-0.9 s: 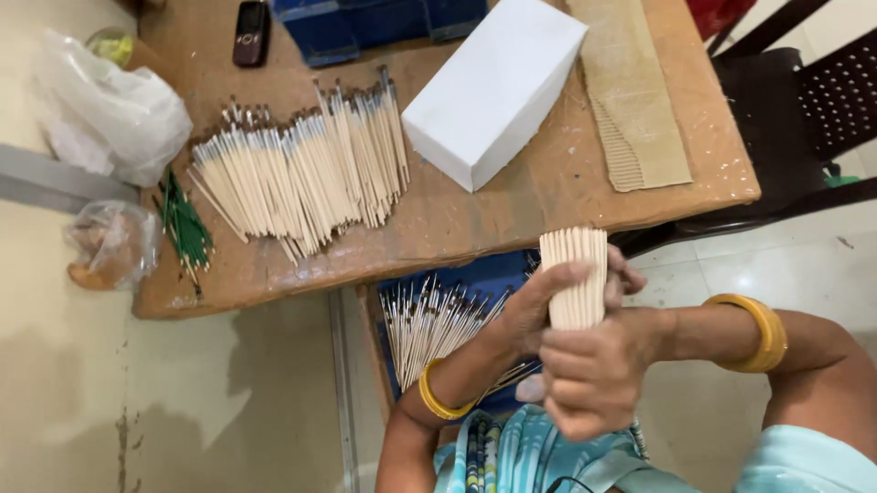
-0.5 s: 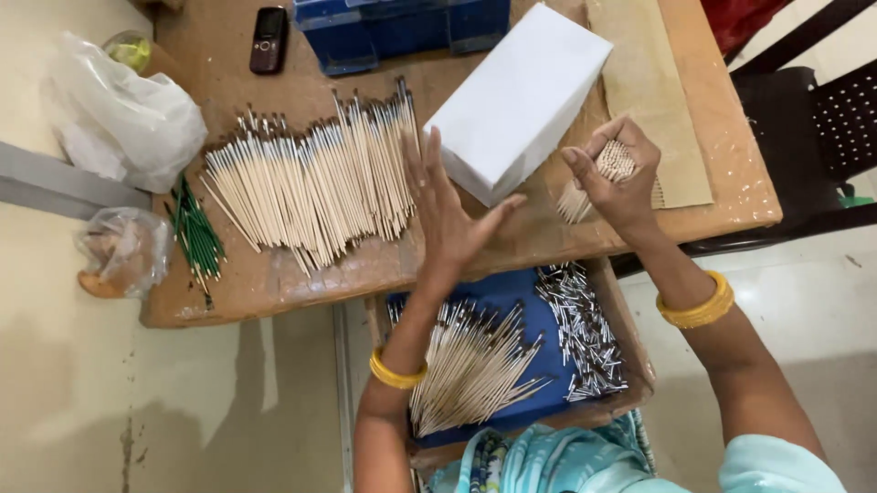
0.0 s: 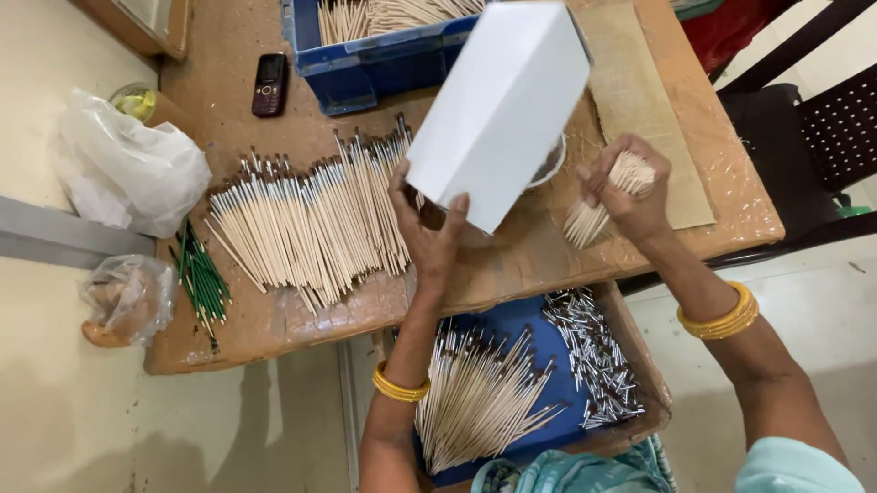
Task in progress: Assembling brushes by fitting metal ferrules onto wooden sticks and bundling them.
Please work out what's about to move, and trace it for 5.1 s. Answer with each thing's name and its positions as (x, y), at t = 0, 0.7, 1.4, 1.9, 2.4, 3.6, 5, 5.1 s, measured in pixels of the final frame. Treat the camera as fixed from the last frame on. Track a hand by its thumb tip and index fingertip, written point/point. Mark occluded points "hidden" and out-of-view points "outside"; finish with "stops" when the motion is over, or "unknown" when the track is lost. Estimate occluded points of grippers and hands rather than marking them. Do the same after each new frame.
bundle of bare wooden sticks: (610, 196) (600, 91) (520, 113) (511, 122) (521, 111) (687, 96) (695, 127) (715, 142)
white cardboard box: (496, 112) (364, 108) (282, 126) (279, 134) (357, 131) (538, 129) (501, 230) (501, 230)
left hand: (473, 202)/(406, 162) (359, 243)/(364, 218) (351, 248)/(325, 233) (351, 254)/(324, 239) (350, 246)/(365, 216) (534, 218)/(473, 160) (662, 260)/(670, 220) (657, 287)/(663, 257)
right hand: (588, 172)/(606, 172) (586, 52)/(609, 56) (494, 94)/(515, 95) (482, 107)/(500, 107) (494, 88)/(510, 92) (673, 55)/(693, 61) (698, 84)/(712, 89) (732, 99)/(742, 111)

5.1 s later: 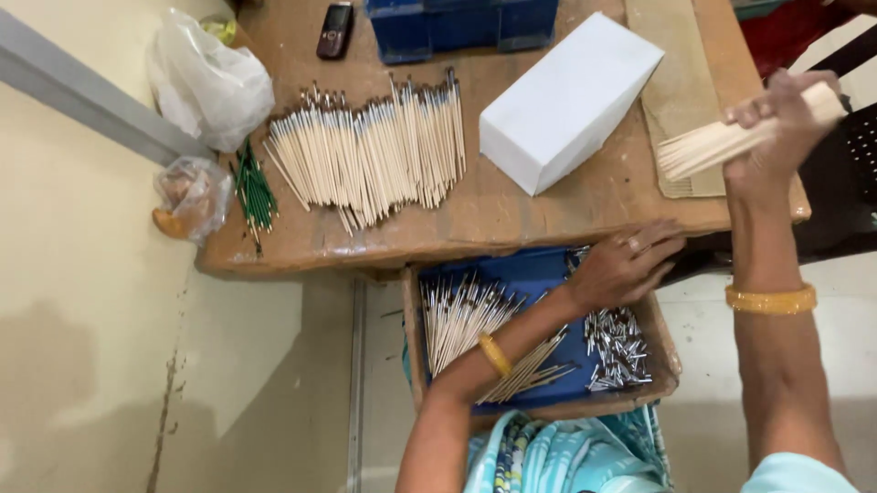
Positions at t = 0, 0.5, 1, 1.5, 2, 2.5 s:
bundle of bare wooden sticks: (747, 131) (518, 338) (482, 363) (479, 350) (486, 347) (486, 342)
left hand: (668, 269)/(678, 239) (513, 362)/(536, 359) (497, 370)/(496, 361) (499, 364)/(493, 349) (506, 358)/(502, 342) (509, 358)/(509, 349)
right hand: (770, 87)/(779, 101) (523, 391)/(520, 387) (569, 290)/(565, 285) (556, 268)/(559, 255) (563, 269)/(559, 262) (574, 278)/(575, 276)

